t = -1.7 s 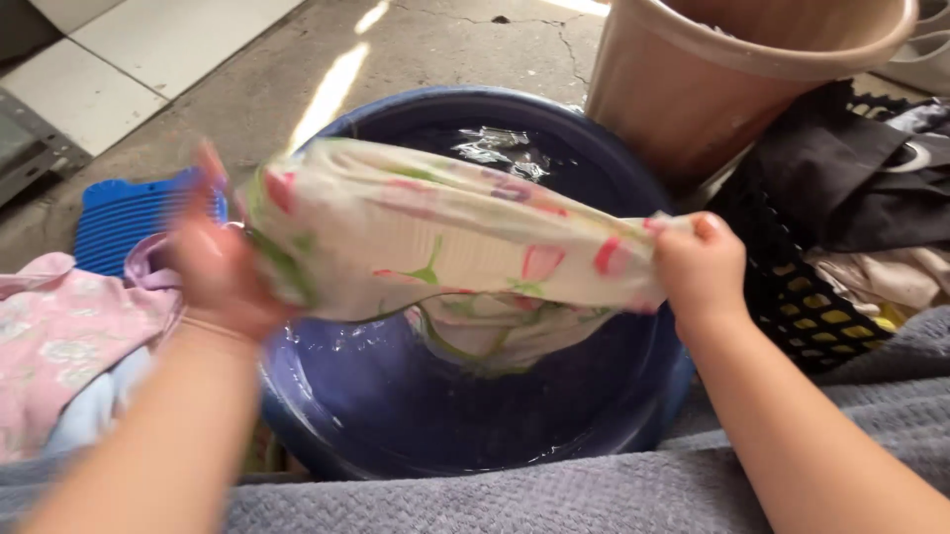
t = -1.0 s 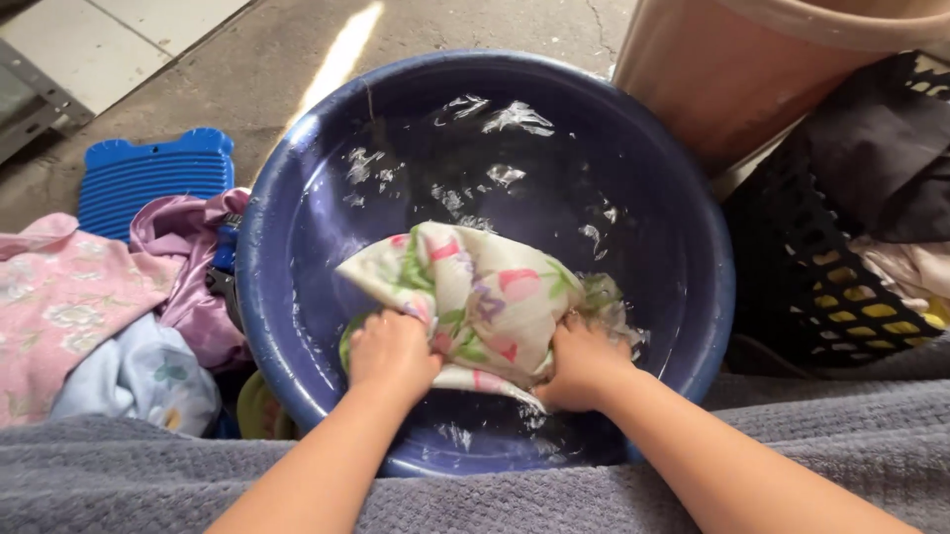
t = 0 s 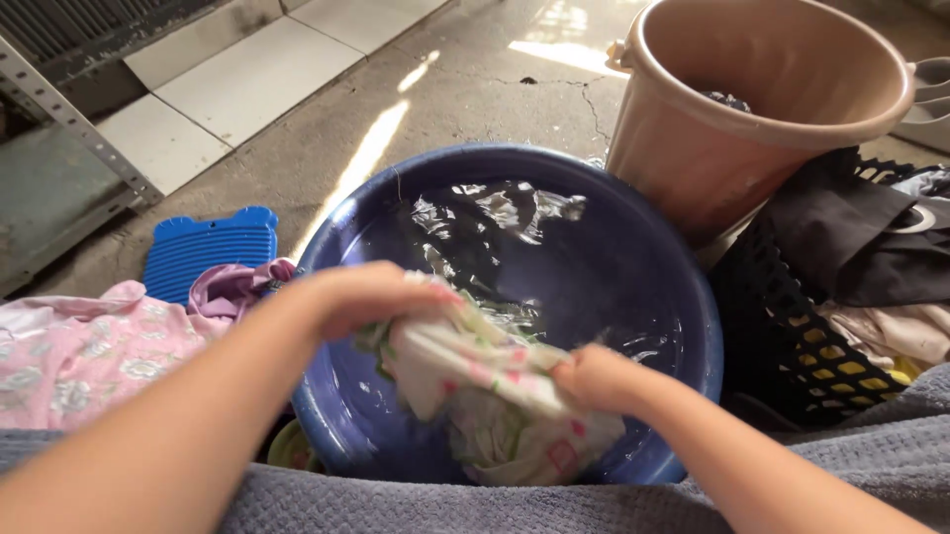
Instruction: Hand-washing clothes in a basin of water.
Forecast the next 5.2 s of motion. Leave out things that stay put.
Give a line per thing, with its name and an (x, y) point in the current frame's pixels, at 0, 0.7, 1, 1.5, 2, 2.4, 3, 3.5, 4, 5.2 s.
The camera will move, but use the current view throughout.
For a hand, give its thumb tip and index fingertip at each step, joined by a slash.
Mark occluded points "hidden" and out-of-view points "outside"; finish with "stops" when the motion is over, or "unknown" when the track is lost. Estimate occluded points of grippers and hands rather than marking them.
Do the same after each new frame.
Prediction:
white tulip-print garment: (490, 389) (512, 318) (500, 294) (498, 332) (491, 343) (509, 266) (493, 315) (512, 302) (512, 319) (529, 425)
large dark blue plastic basin: (505, 326) (505, 326) (505, 326) (505, 326) (505, 326) (505, 326) (505, 326) (505, 326) (505, 326) (497, 352)
left hand: (451, 300)/(451, 318) (389, 226)/(409, 225) (368, 200)/(410, 225) (443, 417)/(447, 377) (445, 330)/(456, 323) (370, 180)/(404, 187) (446, 319)/(439, 244) (489, 378)/(476, 361) (527, 275)/(513, 262) outside
right hand: (551, 372)/(564, 387) (636, 250)/(625, 269) (681, 261)/(669, 255) (559, 429)/(552, 368) (567, 367)/(572, 361) (672, 135)/(672, 138) (570, 317)/(565, 291) (565, 388)/(567, 375) (538, 373)/(544, 318) outside/(529, 529)

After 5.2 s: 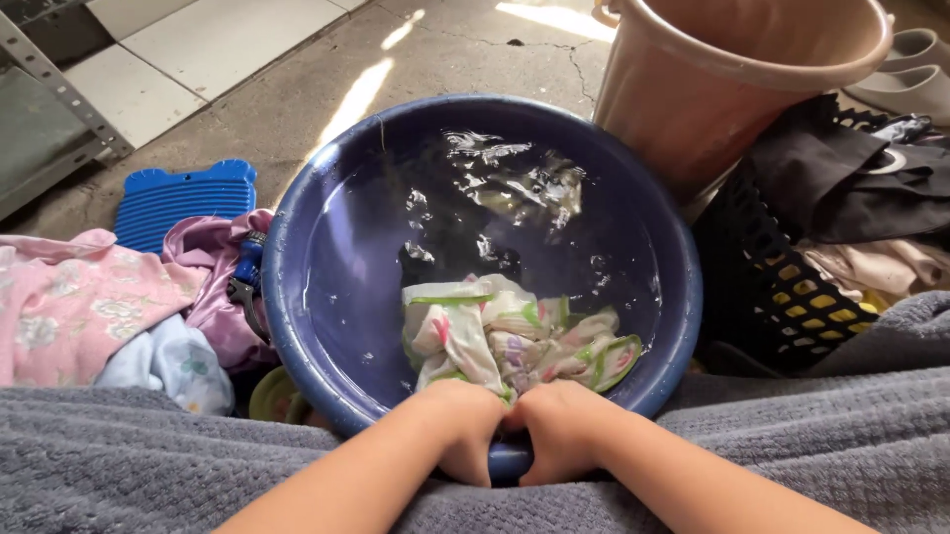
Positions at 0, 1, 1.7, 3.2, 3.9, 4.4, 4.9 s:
white tulip-print garment: (512, 338) (512, 338) (512, 338) (464, 288) (464, 275) (473, 298) (429, 280)
large dark blue plastic basin: (481, 286) (490, 270) (492, 252) (458, 242) stops
left hand: (477, 493)/(478, 451) (495, 464)/(492, 432) (529, 446)/(517, 407) (433, 340)/(420, 326) (340, 217)/(401, 247) (454, 274)/(468, 263) (372, 201)/(409, 175)
right hand: (528, 488)/(510, 442) (540, 468)/(518, 432) (584, 446)/(545, 407) (527, 354)/(526, 339) (583, 189)/(575, 172) (456, 271)/(474, 260) (409, 226)/(383, 173)

